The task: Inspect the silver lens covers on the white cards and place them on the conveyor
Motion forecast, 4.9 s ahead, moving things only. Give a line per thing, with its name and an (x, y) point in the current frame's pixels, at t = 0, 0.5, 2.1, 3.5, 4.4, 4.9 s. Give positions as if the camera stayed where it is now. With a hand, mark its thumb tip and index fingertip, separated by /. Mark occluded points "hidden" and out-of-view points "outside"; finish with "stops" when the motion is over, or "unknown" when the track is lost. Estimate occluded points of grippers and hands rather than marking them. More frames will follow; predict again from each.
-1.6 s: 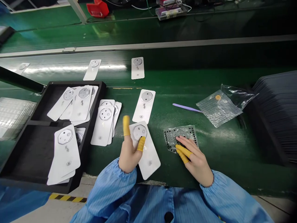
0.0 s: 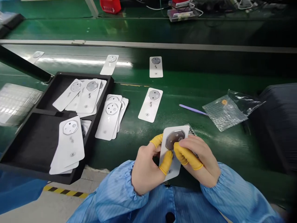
white card with silver lens cover: (156, 67) (156, 67) (156, 67) (187, 53) (191, 148) (188, 146)
clear sheet of black dot stickers: (191, 133) (191, 133) (192, 142) (190, 139) stops
left hand: (173, 156)/(175, 138) (175, 159)/(177, 160) (180, 150)/(173, 141) (188, 57)/(184, 58) (182, 163)/(181, 147) (183, 166)/(186, 155)
right hand: (182, 155)/(181, 143) (187, 160)/(176, 150) (182, 149)/(177, 144) (191, 140)/(188, 136) (197, 151)/(198, 142) (192, 157)/(191, 144)

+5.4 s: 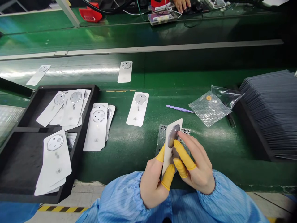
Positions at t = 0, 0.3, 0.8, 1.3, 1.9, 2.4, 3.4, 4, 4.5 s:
white card with silver lens cover: (171, 147) (172, 150) (170, 148) (155, 155) (152, 163) (152, 163) (161, 153) (162, 150) (159, 149)
left hand: (172, 169)/(176, 150) (171, 173)/(170, 155) (173, 169)/(167, 145) (157, 144)/(156, 144) (159, 145)/(160, 148) (165, 149)/(167, 145) (163, 161)/(162, 153) (163, 159)/(165, 145) (162, 154)/(160, 139)
right hand: (177, 161)/(174, 145) (176, 169)/(176, 143) (172, 163)/(174, 138) (167, 156)/(168, 137) (186, 157)/(178, 152) (168, 149)/(163, 144) (167, 149)/(160, 142) (164, 163)/(158, 151) (159, 159)/(154, 137)

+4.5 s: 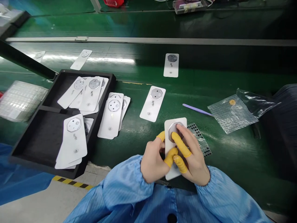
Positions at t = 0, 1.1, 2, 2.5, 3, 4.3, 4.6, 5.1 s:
white card with silver lens cover: (171, 65) (171, 65) (171, 65) (207, 55) (203, 48) (194, 155) (195, 157) (185, 159)
clear sheet of black dot stickers: (196, 141) (189, 142) (189, 141) (193, 141) stops
left hand: (178, 155)/(177, 139) (179, 148)/(175, 144) (173, 149)/(177, 148) (207, 67)/(197, 55) (196, 56)/(190, 57) (187, 177)/(185, 155) (188, 178)/(190, 156) (189, 166)/(183, 136)
right hand: (176, 159)/(175, 136) (193, 155)/(186, 148) (181, 145)/(178, 142) (182, 147)/(178, 143) (191, 145)/(187, 141) (193, 165)/(201, 154) (195, 163)/(211, 153) (184, 161)/(192, 146)

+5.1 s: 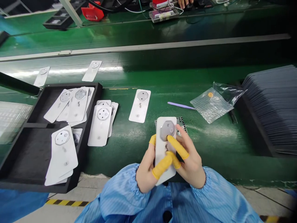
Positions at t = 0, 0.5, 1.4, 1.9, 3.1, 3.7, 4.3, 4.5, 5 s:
white card with silver lens cover: (166, 150) (161, 154) (158, 159) (158, 159) (164, 154) (168, 156) (165, 152) (163, 151) (152, 150)
clear sheet of black dot stickers: (177, 129) (177, 129) (170, 136) (171, 134) (171, 129) stops
left hand: (171, 156)/(165, 131) (165, 144)/(166, 145) (159, 139)/(160, 141) (164, 147)/(167, 144) (164, 154)/(162, 144) (167, 161)/(168, 144) (164, 158)/(163, 156) (164, 159)/(162, 156) (143, 130)/(148, 129)
right hand: (170, 153)/(171, 137) (167, 159)/(172, 138) (185, 150)/(175, 145) (167, 144)/(160, 141) (166, 151)/(159, 144) (171, 158)/(164, 150) (165, 160)/(159, 142) (164, 160)/(159, 139) (159, 151)/(161, 131)

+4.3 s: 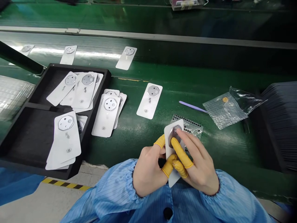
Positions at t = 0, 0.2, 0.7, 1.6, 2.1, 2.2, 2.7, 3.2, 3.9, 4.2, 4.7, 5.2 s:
white card with silver lens cover: (174, 153) (172, 152) (159, 148) hidden hidden hidden hidden hidden hidden hidden hidden hidden
white card with silver lens cover: (126, 58) (126, 58) (126, 58) (126, 58) (126, 58) (126, 58) (149, 43) (163, 76) (190, 142) (186, 139) stops
clear sheet of black dot stickers: (187, 130) (187, 130) (187, 130) (182, 134) (181, 132) (180, 131) (186, 126) stops
left hand: (174, 160)/(174, 157) (173, 160)/(172, 157) (155, 127)/(157, 127) (174, 145)/(169, 142) (171, 143)/(170, 139) (169, 143)/(170, 140) (155, 60)/(150, 60) unknown
right hand: (176, 162)/(172, 143) (174, 161)/(172, 139) (167, 151)/(172, 131) (180, 152)/(176, 144) (175, 146)/(170, 140) (174, 145)/(171, 138) (178, 140)/(171, 134) (187, 137)/(185, 131) (189, 147)/(189, 138) (184, 155)/(182, 142) (186, 150)/(186, 137) (191, 151)/(187, 142)

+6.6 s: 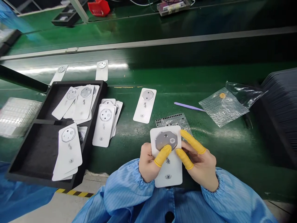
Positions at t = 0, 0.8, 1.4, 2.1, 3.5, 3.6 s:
white card with silver lens cover: (167, 156) (139, 150) (164, 157) (164, 157) (166, 158) (165, 155)
clear sheet of black dot stickers: (174, 126) (172, 135) (166, 141) (171, 138) (169, 133) (169, 133)
left hand: (175, 148)/(177, 157) (140, 134)/(135, 122) (164, 143)/(167, 143) (171, 146)/(171, 142) (169, 164)/(168, 148) (170, 164)/(167, 146)
right hand: (177, 152)/(178, 141) (186, 149)/(180, 142) (175, 156)/(168, 149) (170, 143)/(166, 140) (175, 161)/(167, 153) (172, 165)/(163, 154)

